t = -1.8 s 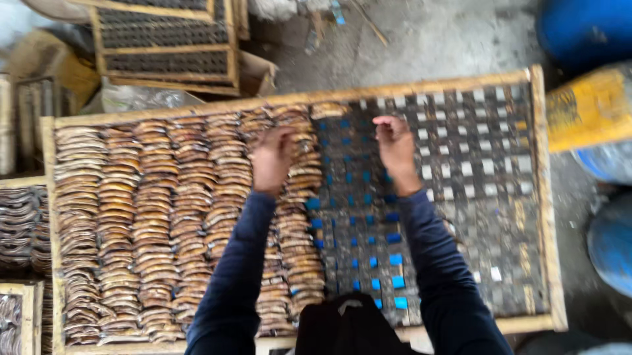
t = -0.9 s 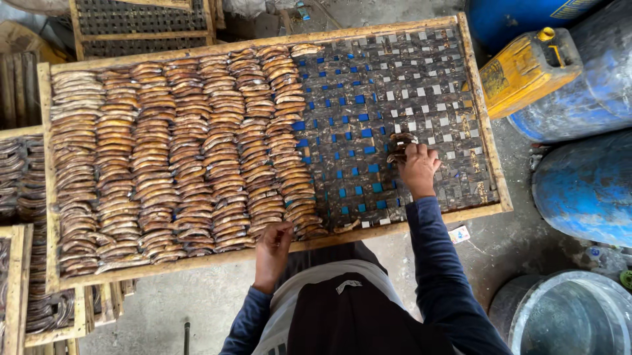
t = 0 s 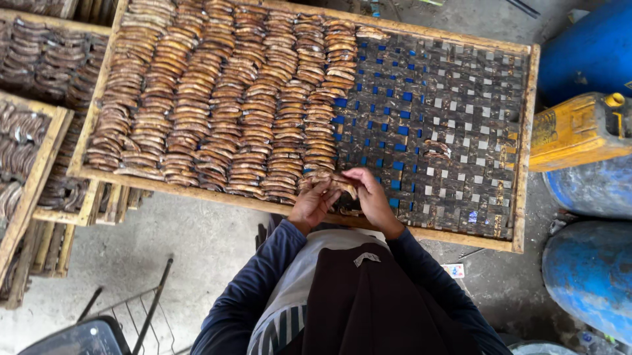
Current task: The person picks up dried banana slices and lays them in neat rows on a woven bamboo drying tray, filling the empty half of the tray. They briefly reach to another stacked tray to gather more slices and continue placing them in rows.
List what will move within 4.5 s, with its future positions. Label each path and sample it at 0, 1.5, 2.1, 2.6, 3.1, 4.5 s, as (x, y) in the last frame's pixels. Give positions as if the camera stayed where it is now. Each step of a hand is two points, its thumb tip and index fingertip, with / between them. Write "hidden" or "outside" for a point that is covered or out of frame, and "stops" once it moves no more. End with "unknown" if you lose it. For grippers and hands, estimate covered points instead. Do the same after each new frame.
small bunch of dried banana slices: (331, 182) (325, 197) stops
left hand: (325, 180)/(327, 177) (322, 190)/(318, 186) (324, 190)/(323, 187) (327, 194)/(329, 188) (337, 195)/(337, 191) (336, 186)/(341, 190)
right hand: (356, 183)/(346, 171) (363, 204)/(361, 204) (351, 198)/(349, 190) (356, 197)/(354, 189) (346, 197)/(348, 190) (337, 202)/(339, 188)

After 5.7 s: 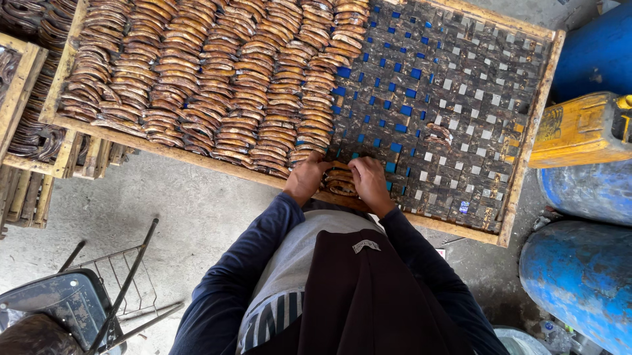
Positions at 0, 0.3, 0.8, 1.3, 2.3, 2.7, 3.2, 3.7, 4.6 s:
small bunch of dried banana slices: (314, 172) (315, 171) (309, 160) (306, 162) (315, 164) (310, 156) (322, 156) (332, 155) (344, 169)
left hand: (317, 170)/(332, 161) (322, 173)/(335, 163) (325, 153)/(325, 145) (328, 157)/(326, 151) (329, 160)/(330, 155) (318, 140)/(325, 146) (336, 150)/(336, 142) (326, 151)/(321, 149) (319, 158)/(318, 154)
right hand: (353, 168)/(352, 167) (357, 168)/(355, 168) (342, 177)/(343, 168) (351, 157)/(350, 152) (357, 165)/(355, 165) (343, 170)/(347, 162) (336, 160)/(341, 151) (351, 153)/(353, 148) (423, 135)/(431, 116)

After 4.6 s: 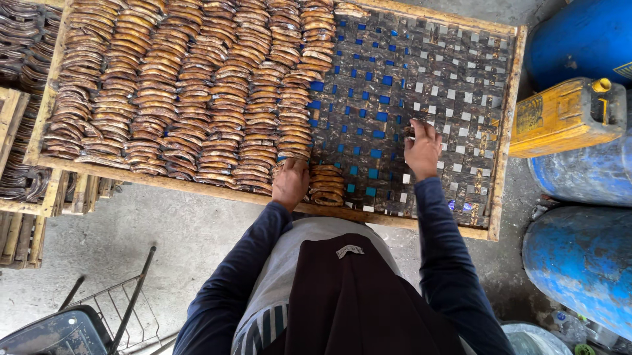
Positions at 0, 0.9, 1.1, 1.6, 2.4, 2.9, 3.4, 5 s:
curved dried banana slice: (419, 128) (385, 145) (337, 153) (329, 154) (328, 163) (328, 163) (328, 163) hidden
curved dried banana slice: (416, 136) (388, 150) (356, 155) (374, 154) (383, 145) (325, 147) (324, 156) hidden
left hand: (306, 170)/(305, 167) (327, 168)/(325, 163) (317, 147)/(329, 154) (321, 154)/(319, 154) (321, 155)/(321, 151) (326, 153)/(324, 142) (318, 151)/(313, 152) (285, 232)/(292, 226)
right hand: (407, 137)/(412, 119) (381, 145)/(383, 139) (352, 155)/(350, 153) (340, 154)/(341, 151) (376, 154)/(378, 150) (335, 149)/(331, 141) (331, 154)/(332, 152) (223, 199)/(219, 198)

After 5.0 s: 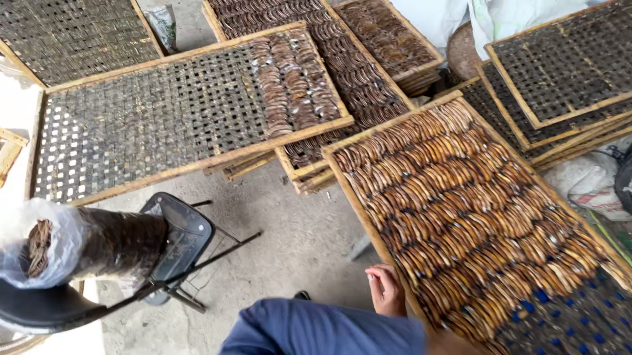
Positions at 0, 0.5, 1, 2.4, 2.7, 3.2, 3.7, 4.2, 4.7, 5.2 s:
handful of dark dried banana slices: (272, 89) (272, 89) (272, 89) (281, 100) (280, 108) (283, 122) (285, 137) (293, 159) (300, 173) (302, 180)
handful of dark dried banana slices: (294, 84) (294, 84) (294, 84) (300, 85) (299, 93) (303, 106) (304, 110) (310, 127) (316, 143) (321, 158)
right hand: (372, 273)/(370, 269) (327, 235)/(325, 233) (302, 148)/(300, 145) (306, 94)/(301, 87) (309, 104)/(303, 97) (307, 127)/(308, 110) (305, 128)/(309, 115) (314, 150)/(313, 128) (322, 168)/(316, 143) (331, 172)/(324, 160)

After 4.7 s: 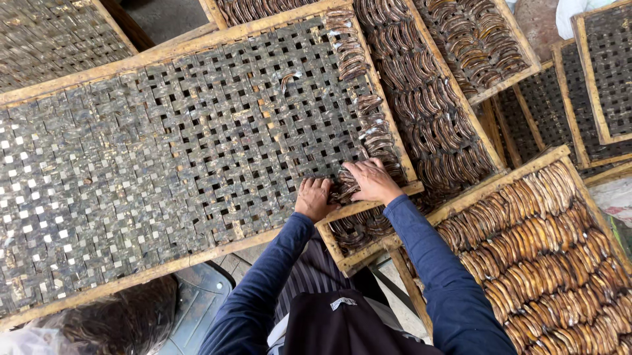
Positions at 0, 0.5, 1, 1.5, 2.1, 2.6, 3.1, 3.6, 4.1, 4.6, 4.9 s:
handful of dark dried banana slices: (324, 195) (327, 207) (321, 195) (322, 195) (309, 184) (306, 188) (314, 234) (357, 309) outside outside outside
handful of dark dried banana slices: (354, 179) (358, 196) (359, 175) (360, 184) (365, 168) (329, 184) (339, 238) (379, 326) outside outside outside
left hand: (338, 207)/(328, 180) (334, 217)/(333, 193) (327, 204)/(326, 184) (327, 200)/(327, 184) (319, 187)/(314, 173) (313, 181)/(315, 176) (320, 231)/(319, 219) (367, 309)/(363, 293) outside outside outside
right hand: (354, 198)/(347, 163) (363, 200)/(355, 184) (353, 187)/(359, 171) (359, 193)/(352, 167) (360, 176)/(369, 164) (322, 185)/(326, 176) (328, 231)/(328, 215) (370, 307)/(372, 293) outside outside outside

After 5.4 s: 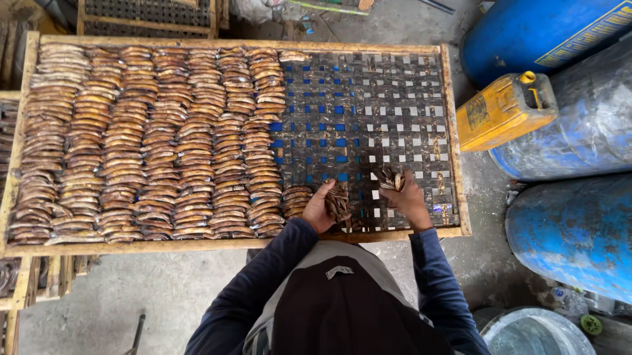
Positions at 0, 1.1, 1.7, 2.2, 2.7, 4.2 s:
woven bamboo tray with golden banana slices: (242, 143) (242, 143) (242, 143) (242, 143) (242, 143) (277, 145)
handful of dark dried banana slices: (337, 203) (290, 199) (370, 211) (363, 215) stops
pale curved dried banana slice: hidden (344, 202) (405, 180) (319, 187) (292, 184) (299, 185)
left hand: (331, 182)/(340, 188) (270, 187)/(280, 182) (357, 200)/(355, 202) (315, 190)/(316, 185) (280, 182)/(276, 180) (156, 229)/(160, 230)
right hand: (384, 190)/(398, 175) (344, 198)/(348, 195) (405, 175)/(406, 169) (325, 187)/(312, 179) (299, 183)/(292, 175) (458, 144)/(455, 152)

